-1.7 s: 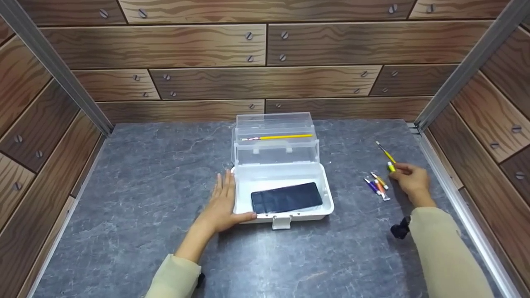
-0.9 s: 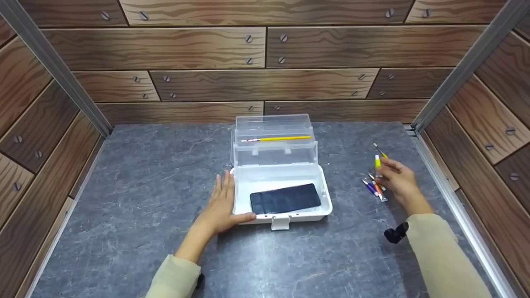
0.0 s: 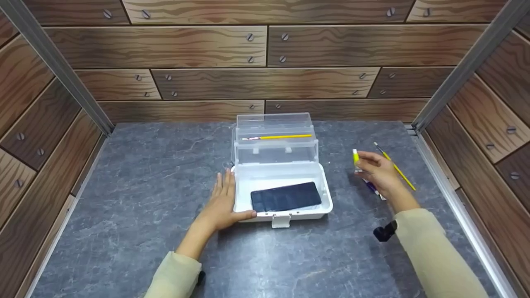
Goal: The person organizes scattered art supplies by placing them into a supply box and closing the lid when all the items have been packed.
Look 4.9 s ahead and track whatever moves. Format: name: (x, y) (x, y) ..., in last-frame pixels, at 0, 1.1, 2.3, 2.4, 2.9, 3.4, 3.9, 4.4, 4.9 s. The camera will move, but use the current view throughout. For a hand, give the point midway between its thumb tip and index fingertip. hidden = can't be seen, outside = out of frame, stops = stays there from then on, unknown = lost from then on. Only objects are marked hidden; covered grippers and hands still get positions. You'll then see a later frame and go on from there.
yellow paint tube: (356, 160) (325, 154) (303, 156) (303, 157) (309, 156) (301, 164) stops
right hand: (360, 162) (330, 156) (309, 160) (310, 161) (314, 159) (317, 159) (340, 159) (375, 164) (400, 170)

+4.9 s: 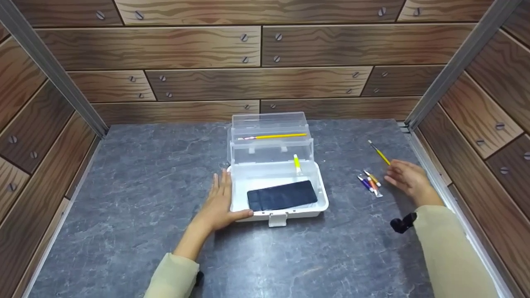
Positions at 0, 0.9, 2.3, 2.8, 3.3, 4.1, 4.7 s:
yellow paintbrush: (385, 158) (385, 158) (386, 158) (391, 163) (384, 154) (366, 147) (342, 143)
right hand: (394, 167) (403, 162) (400, 175) (400, 175) (391, 170) (370, 163) (349, 158)

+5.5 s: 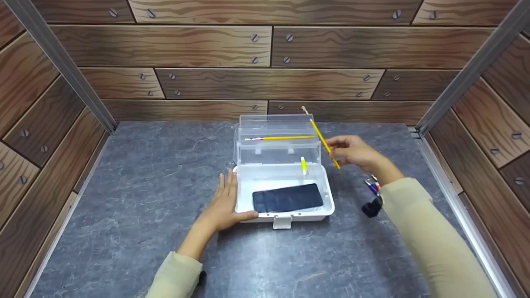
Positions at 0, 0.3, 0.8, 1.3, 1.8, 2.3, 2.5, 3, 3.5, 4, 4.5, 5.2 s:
yellow paintbrush: (321, 138) (313, 135) (299, 123) (283, 121) (279, 128) (277, 133) (275, 139) (280, 138) stops
right hand: (333, 154) (326, 150) (317, 137) (304, 133) (302, 139) (302, 143) (301, 142) (312, 138) (365, 143) (388, 169) (387, 185) (387, 184)

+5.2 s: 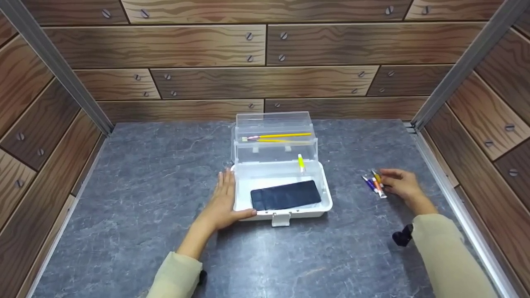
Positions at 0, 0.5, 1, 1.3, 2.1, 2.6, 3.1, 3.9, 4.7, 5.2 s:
ochre paint tube: (378, 176) (377, 175) (376, 175) (379, 176) (368, 170) (349, 167) (330, 163) (318, 162) (310, 164) (310, 164)
right hand: (384, 179) (381, 180) (381, 181) (380, 180) (374, 171) (354, 168) (335, 163) (323, 162) (322, 161) (340, 163)

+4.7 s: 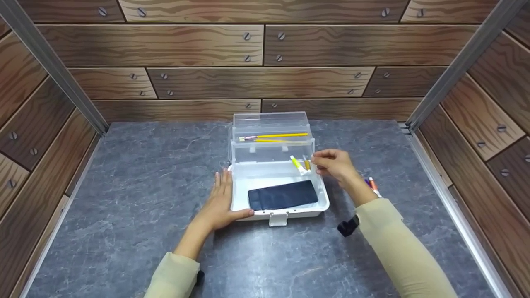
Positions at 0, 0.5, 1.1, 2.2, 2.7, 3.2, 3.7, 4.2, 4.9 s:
orange paint tube: (374, 186) (374, 186) (374, 186) (374, 186) (373, 185) (373, 185) (373, 185) (374, 184) (359, 174)
right hand: (319, 161) (336, 163) (379, 173) (379, 184) (377, 184) (378, 185) (376, 186) (376, 185) (362, 173)

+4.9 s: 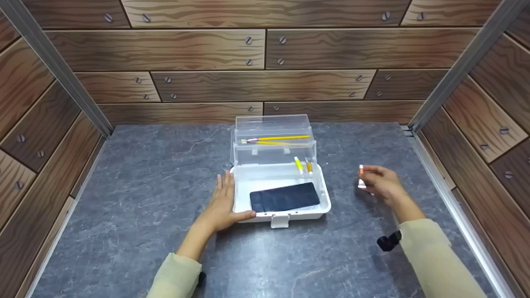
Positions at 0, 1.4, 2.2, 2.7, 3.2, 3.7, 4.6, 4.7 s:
orange paint tube: (361, 176) (308, 161) (300, 160) (295, 159) (291, 166) stops
right hand: (364, 175) (314, 160) (304, 161) (301, 161) (306, 159) (341, 158) (375, 172) (377, 173)

